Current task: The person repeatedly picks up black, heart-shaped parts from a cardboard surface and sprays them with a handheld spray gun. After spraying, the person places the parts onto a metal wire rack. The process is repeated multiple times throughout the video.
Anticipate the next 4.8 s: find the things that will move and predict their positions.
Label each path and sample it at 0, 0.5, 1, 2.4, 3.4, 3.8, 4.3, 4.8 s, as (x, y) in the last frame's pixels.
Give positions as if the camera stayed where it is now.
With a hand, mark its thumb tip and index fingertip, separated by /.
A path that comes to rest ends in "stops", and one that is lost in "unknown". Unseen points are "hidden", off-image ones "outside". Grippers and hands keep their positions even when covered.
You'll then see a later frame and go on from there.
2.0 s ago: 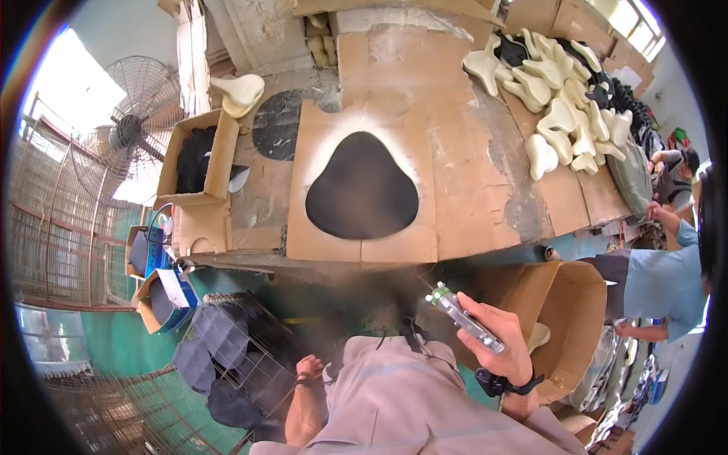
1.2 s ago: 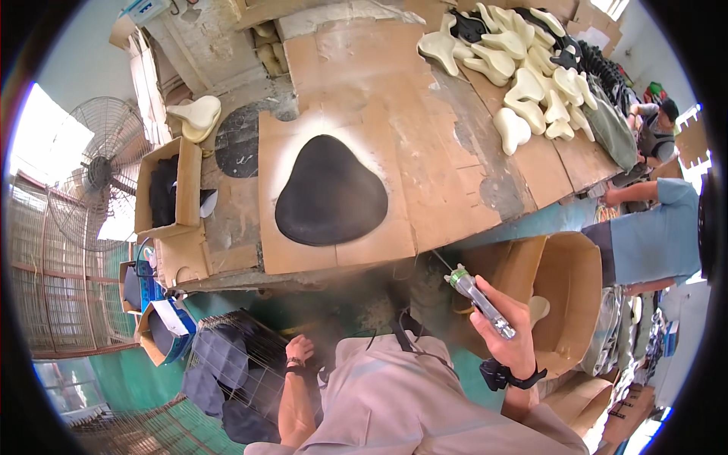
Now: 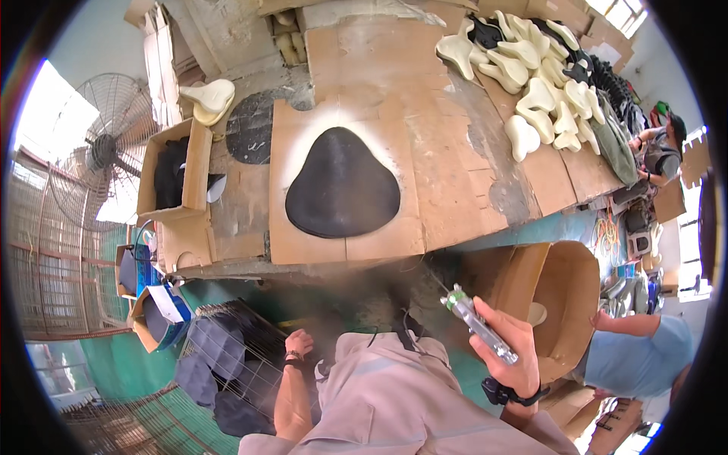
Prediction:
silver spray gun: (478, 324) (443, 344) (489, 313) (464, 253) (402, 440) (374, 440) (349, 434) (342, 436)
black heart-shaped saddle cover: (342, 188) (342, 188) (344, 186) (292, 109) outside (342, 454) outside (339, 454)
left hand: (303, 333)/(304, 330) (294, 305)/(294, 299) (307, 223)/(299, 218) (253, 153)/(255, 135) outside (378, 451)/(376, 450) outside (386, 454)/(379, 454)
right hand: (476, 341)/(480, 301) (444, 359)/(447, 323) (485, 329)/(494, 290) (467, 267)/(458, 232) (413, 446)/(381, 433) (385, 445)/(360, 433) (361, 440)/(336, 427) (351, 442)/(331, 428)

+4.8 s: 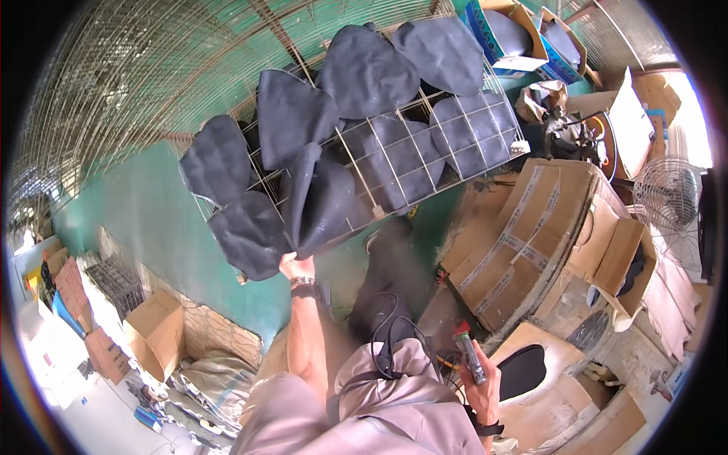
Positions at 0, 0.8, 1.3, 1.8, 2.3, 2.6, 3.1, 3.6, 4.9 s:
silver spray gun: (470, 357) (467, 443) (474, 429) (487, 425) (464, 433) (468, 435) (482, 429) (489, 426) (471, 433)
black heart-shaped saddle cover: (320, 200) (377, 193) stops
left hand: (292, 253)/(288, 237) (362, 263)/(360, 252) (455, 234)/(456, 234) (437, 220)/(439, 219) (444, 221)/(445, 222) (469, 236)/(465, 233) (445, 224)/(444, 225) (458, 235)/(458, 231) (524, 293)/(532, 290)
right hand: (465, 367)/(475, 345) (458, 447)/(477, 438) (468, 427)/(481, 430) (478, 424)/(498, 425) (458, 432)/(471, 433) (465, 433)/(474, 435) (475, 429)/(490, 429) (483, 426)/(495, 427) (465, 433)/(477, 433)

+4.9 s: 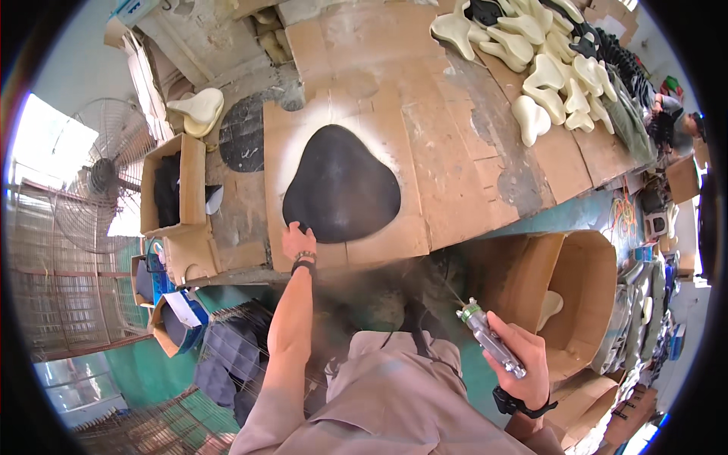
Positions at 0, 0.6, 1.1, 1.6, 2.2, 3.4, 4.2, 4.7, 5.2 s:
silver spray gun: (490, 339) (498, 330) (468, 320) (413, 300) (385, 293) (405, 341) (457, 345) (487, 342) (490, 308)
black heart-shaped saddle cover: (341, 189) (341, 190) (228, 161) (236, 388) (251, 412) (269, 385) stops
left hand: (308, 232)/(298, 225) (302, 219)/(299, 218) (215, 201)/(212, 180) (258, 388)/(251, 377) (286, 406)/(281, 403) (305, 357)/(305, 359) (313, 347)/(318, 346) (316, 341)/(319, 341) (315, 340)/(315, 334)
right hand: (488, 353)/(494, 313) (496, 345)/(503, 305) (468, 333)/(467, 296) (420, 308)/(405, 293) (397, 299)/(394, 296) (407, 354)/(404, 326) (459, 363)/(451, 323) (487, 359)/(488, 322) (486, 322)/(491, 286)

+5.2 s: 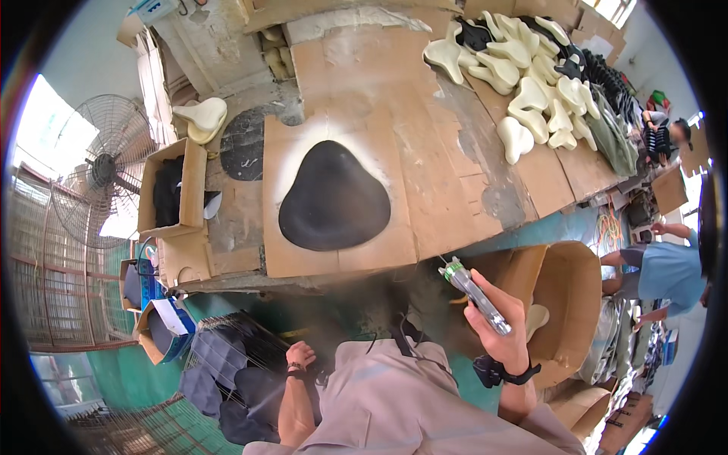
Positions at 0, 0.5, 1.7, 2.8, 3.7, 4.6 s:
silver spray gun: (474, 296) (468, 299) (476, 317) (491, 309) (445, 294) (287, 352)
black heart-shaped saddle cover: (334, 201) (334, 201) (334, 201) (329, 204) (231, 242) (175, 361)
left hand: (304, 347)/(304, 342) (307, 357)/(308, 356) (290, 266)/(288, 262) (294, 233)/(289, 230) (202, 289)/(189, 261) (181, 387)/(172, 376)
right hand: (471, 310)/(475, 276) (465, 320)/(465, 280) (487, 338)/(475, 291) (492, 323)/(493, 288) (446, 302)/(433, 278) (292, 362)/(281, 343)

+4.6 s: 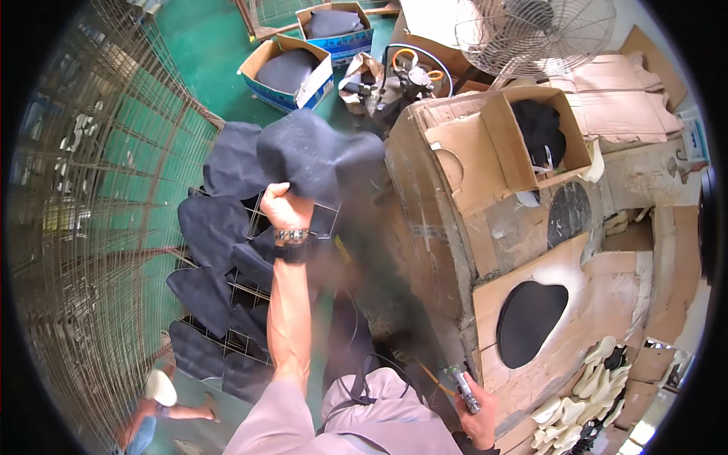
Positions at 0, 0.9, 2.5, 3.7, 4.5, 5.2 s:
silver spray gun: (464, 389) (433, 363) (473, 420) outside outside outside
black heart-shaped saddle cover: (317, 158) (302, 183) stops
metal wire rack panel: hidden hidden (264, 338) (422, 347) stops
left hand: (284, 185)/(290, 159) (270, 224)/(262, 218) (316, 341)/(316, 340) (356, 307)/(362, 309) (371, 308)/(374, 301) (357, 312)/(359, 305)
right hand: (457, 398)/(466, 376) (434, 376)/(434, 353) (468, 426)/(479, 410) outside/(519, 454) outside outside/(525, 449)

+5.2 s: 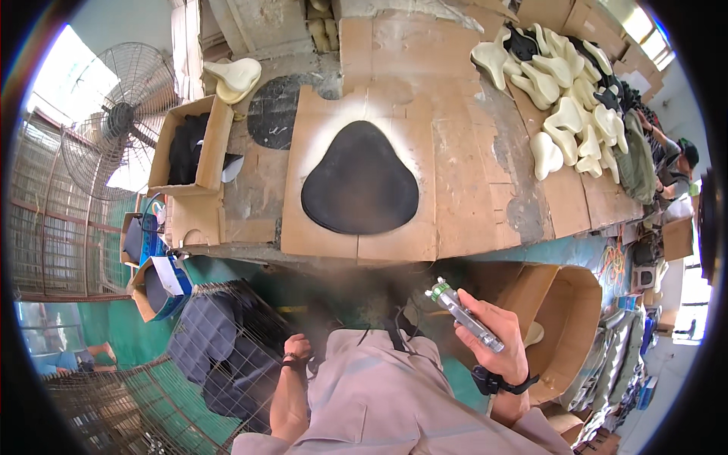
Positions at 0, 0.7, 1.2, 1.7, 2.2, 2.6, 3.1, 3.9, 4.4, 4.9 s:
silver spray gun: (464, 315) (480, 321) (491, 302) (504, 315) (493, 339) (495, 339) (487, 329) (391, 309) (286, 348) (279, 335)
black heart-shaped saddle cover: (359, 183) (359, 183) (359, 183) (359, 183) (359, 183) (360, 184) (370, 136) (228, 360) (217, 407) (149, 373)
left hand: (305, 341)/(304, 334) (301, 331)/(302, 325) (298, 325)/(304, 322) (288, 289)/(290, 282) (317, 220)/(311, 212) (318, 206)/(313, 203) (324, 118)/(326, 110) (239, 374)/(231, 355) (226, 406)/(233, 408) (164, 382)/(163, 378)
right hand: (461, 332)/(464, 293) (481, 330)/(486, 293) (484, 322)/(494, 283) (498, 328)/(509, 294) (485, 356)/(494, 323) (490, 351)/(502, 320) (482, 342)/(493, 311) (398, 324)/(391, 311) (294, 351)/(273, 346) (284, 339)/(275, 331)

